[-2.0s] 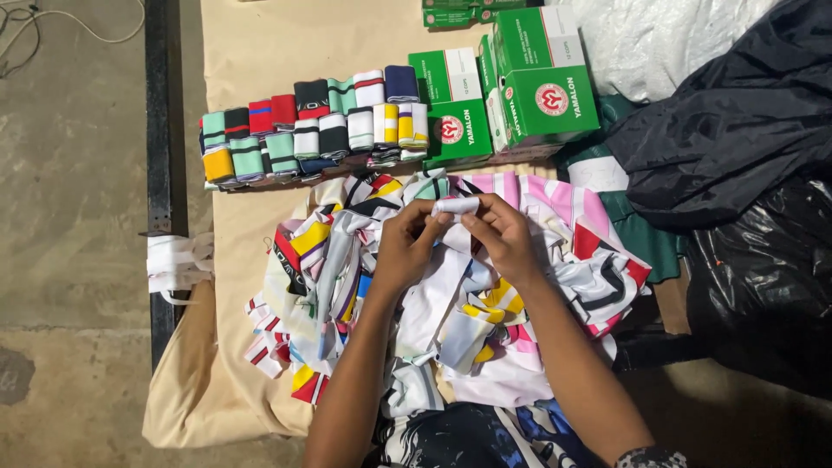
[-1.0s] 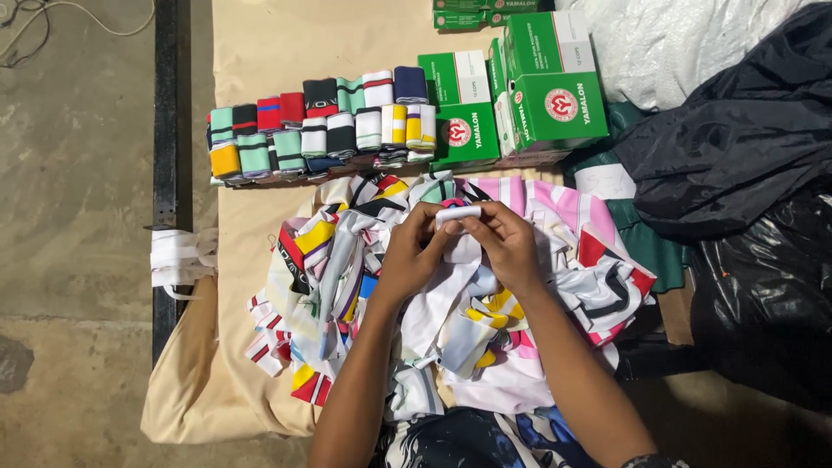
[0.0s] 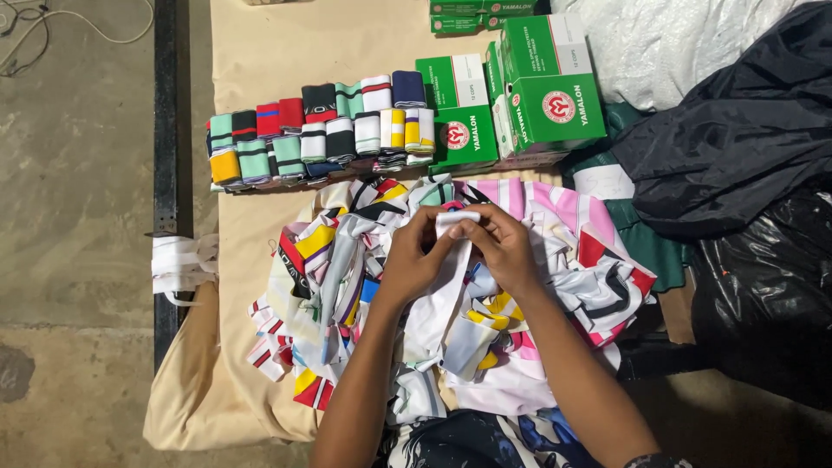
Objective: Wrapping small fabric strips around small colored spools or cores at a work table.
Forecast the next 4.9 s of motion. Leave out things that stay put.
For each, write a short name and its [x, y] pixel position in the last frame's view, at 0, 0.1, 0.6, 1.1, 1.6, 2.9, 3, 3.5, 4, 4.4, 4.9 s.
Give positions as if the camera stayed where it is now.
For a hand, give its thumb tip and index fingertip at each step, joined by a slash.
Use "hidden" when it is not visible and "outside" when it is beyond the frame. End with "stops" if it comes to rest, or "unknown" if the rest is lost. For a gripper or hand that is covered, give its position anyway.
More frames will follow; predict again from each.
left hand: [458, 232]/[451, 221] [452, 226]/[452, 221] [450, 226]/[451, 214] [445, 227]/[444, 207] [438, 219]/[439, 211] [446, 228]/[444, 214] [445, 227]/[443, 214] [443, 224]/[441, 216] [440, 231]/[440, 210] [440, 225]/[445, 207] [443, 224]/[438, 214]
right hand: [468, 224]/[461, 215] [470, 223]/[461, 215] [468, 226]/[459, 214] [482, 238]/[458, 219] [463, 233]/[462, 182] [478, 224]/[466, 200] [465, 231]/[457, 212] [464, 227]/[454, 199] [468, 229]/[463, 214] [469, 235]/[457, 223] [465, 232]/[457, 199]

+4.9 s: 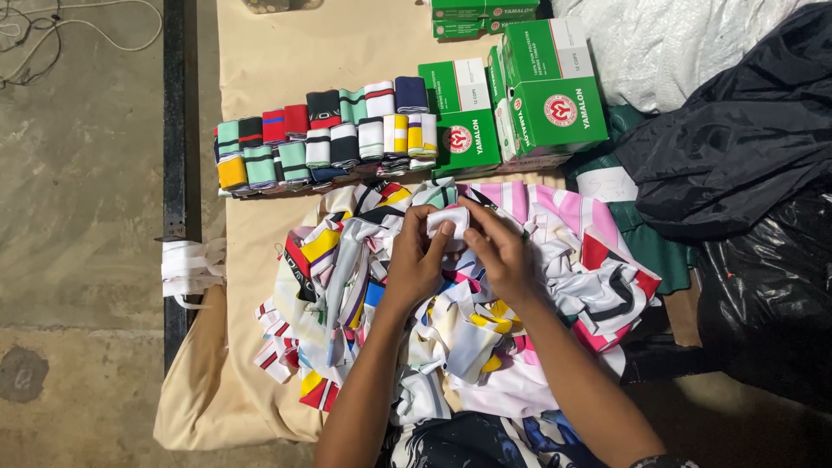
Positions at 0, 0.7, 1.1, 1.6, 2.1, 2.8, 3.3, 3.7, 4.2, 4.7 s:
white fabric strip: [447, 224] [453, 225] [453, 223] [454, 231] [457, 226] [434, 192] [345, 94] [348, 105] [343, 99] [351, 101]
blue and pink fabric strip: hidden hidden hidden hidden hidden hidden [448, 218] [448, 218] [448, 218] [454, 244]
left hand: [447, 228]/[443, 217] [456, 236]/[447, 220] [453, 238]/[451, 219] [451, 234]/[448, 210] [455, 233]/[454, 221] [463, 238]/[455, 223] [455, 241]/[461, 238] [453, 242]/[458, 237] [457, 241]/[462, 237] [440, 221]/[447, 223]
right hand: [469, 236]/[462, 203] [472, 230]/[467, 221] [476, 233]/[470, 216] [471, 233]/[466, 212] [467, 230]/[465, 216] [447, 188]/[443, 171] [345, 77]/[336, 80] [346, 96]/[336, 84] [353, 82]/[348, 81] [458, 228]/[451, 218]

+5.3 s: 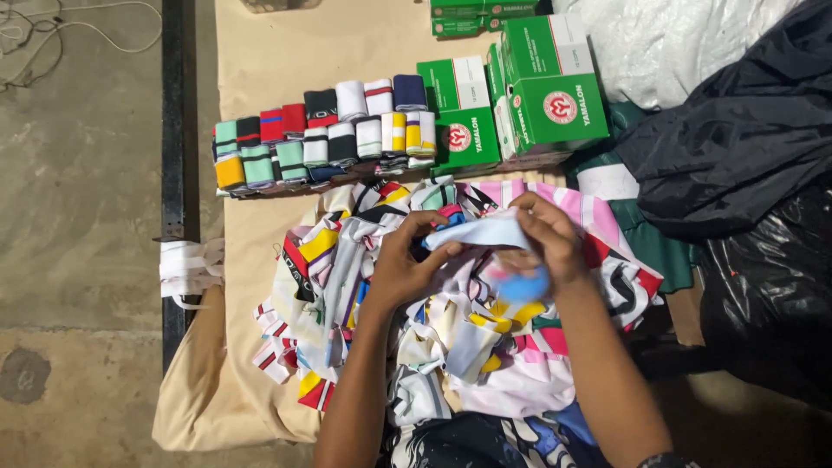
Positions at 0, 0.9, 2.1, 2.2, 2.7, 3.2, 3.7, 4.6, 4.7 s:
blue and pink fabric strip: [487, 241] [471, 220] [441, 236] [437, 244] [457, 224] [452, 223] [459, 233] stops
left hand: [457, 246]/[444, 221] [431, 219]/[438, 208] [449, 241]/[447, 228] [449, 249]/[446, 224] [458, 241]/[454, 218] [453, 237]/[437, 198] [437, 223]/[444, 204] [447, 223]/[449, 219] [446, 224]/[448, 222]
right hand: [526, 214]/[510, 215] [492, 220]/[480, 204] [467, 248]/[464, 208] [448, 261]/[442, 217] [467, 223]/[465, 214] [462, 225]/[458, 214] [476, 225]/[462, 219] [459, 235]/[453, 224] [460, 240]/[456, 234]

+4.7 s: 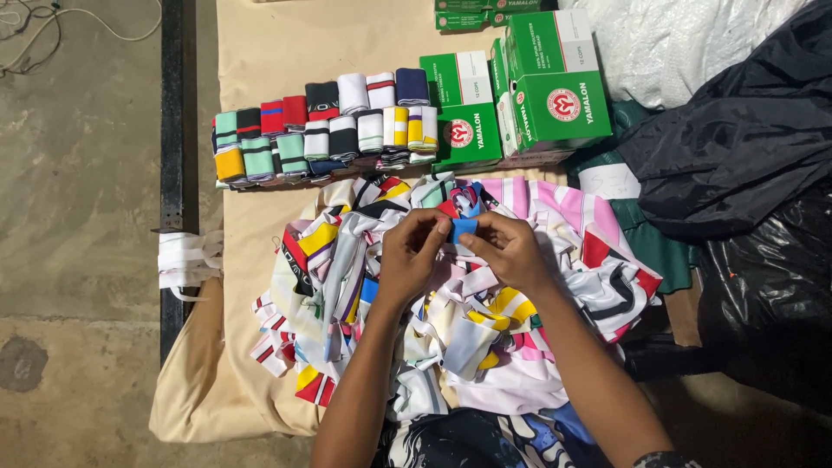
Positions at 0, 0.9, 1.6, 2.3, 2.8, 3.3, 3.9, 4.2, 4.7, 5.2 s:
blue and pink fabric strip: [460, 230] [464, 219] [463, 235] [463, 217] [495, 214] [480, 208] [467, 226] [465, 231] [463, 218] [469, 223]
left hand: [450, 221]/[452, 219] [464, 236]/[455, 228] [442, 228]/[456, 224] [458, 226]/[456, 221] [485, 269]/[473, 262] [470, 250]/[467, 217] [455, 230]/[461, 218] [441, 222]/[457, 214] [456, 227]/[452, 222] [458, 232]/[456, 219]
right hand: [463, 237]/[459, 231] [471, 232]/[464, 220] [488, 232]/[471, 226] [480, 225]/[481, 188] [508, 224]/[507, 227] [492, 219]/[490, 213] [475, 225]/[469, 210] [489, 225]/[468, 217] [469, 231]/[463, 224] [481, 226]/[476, 214]

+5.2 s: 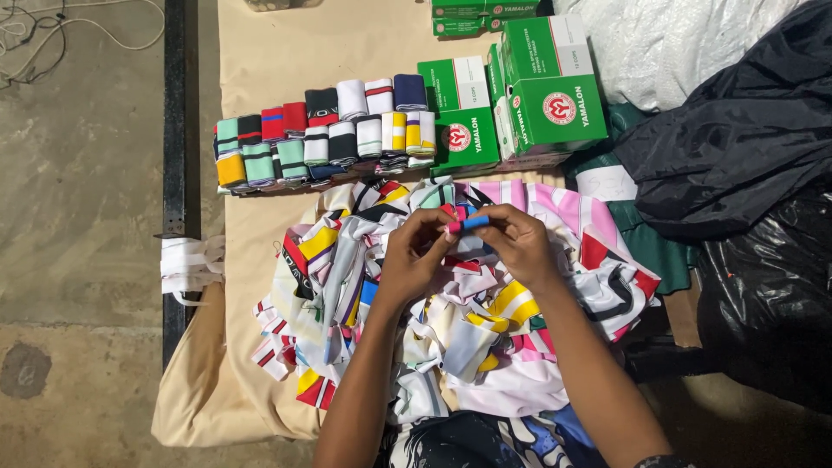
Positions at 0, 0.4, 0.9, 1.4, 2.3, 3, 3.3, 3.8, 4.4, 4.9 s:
blue and pink fabric strip: [468, 225] [463, 229] [461, 218] [468, 230] [465, 219] [488, 231] [475, 229] [468, 228] [466, 221] [464, 232]
left hand: [456, 234]/[454, 221] [458, 233]/[455, 205] [457, 230]/[456, 220] [435, 221]/[447, 204] [454, 226]/[459, 217] [467, 237]/[469, 227] [467, 231]/[468, 224] [459, 225]/[463, 223] [461, 237]/[456, 221] [456, 233]/[459, 217]
right hand: [480, 228]/[474, 216] [493, 230]/[474, 221] [474, 234]/[466, 224] [490, 227]/[476, 215] [475, 225]/[477, 192] [506, 215]/[490, 213] [502, 228]/[476, 217] [474, 236]/[467, 229] [477, 228]/[472, 216] [488, 229]/[471, 221]

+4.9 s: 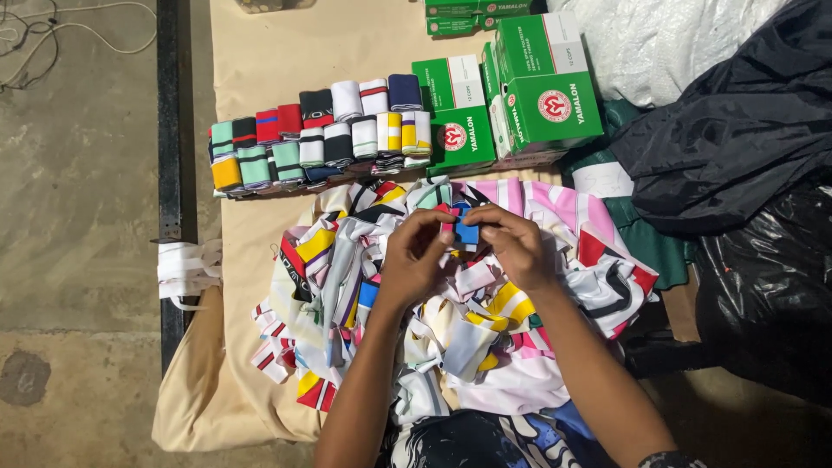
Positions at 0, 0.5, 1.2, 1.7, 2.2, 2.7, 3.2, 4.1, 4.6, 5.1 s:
blue and pink fabric strip: [460, 233] [471, 223] [469, 222] [466, 223] [494, 235] [513, 264] [518, 222] [456, 222] stops
left hand: [452, 234]/[455, 218] [463, 238]/[462, 223] [456, 236]/[458, 221] [454, 228]/[455, 219] [478, 254]/[469, 238] [446, 238]/[451, 219] [495, 332]/[492, 332] [444, 227]/[450, 208] [450, 226]/[451, 216] [450, 228]/[445, 214]
right hand: [484, 229]/[467, 221] [478, 235]/[472, 228] [475, 227]/[471, 214] [474, 232]/[467, 201] [501, 241]/[499, 224] [564, 277]/[554, 250] [535, 216]/[542, 201] [472, 224]/[463, 210] [467, 232]/[465, 199] [470, 228]/[468, 213]

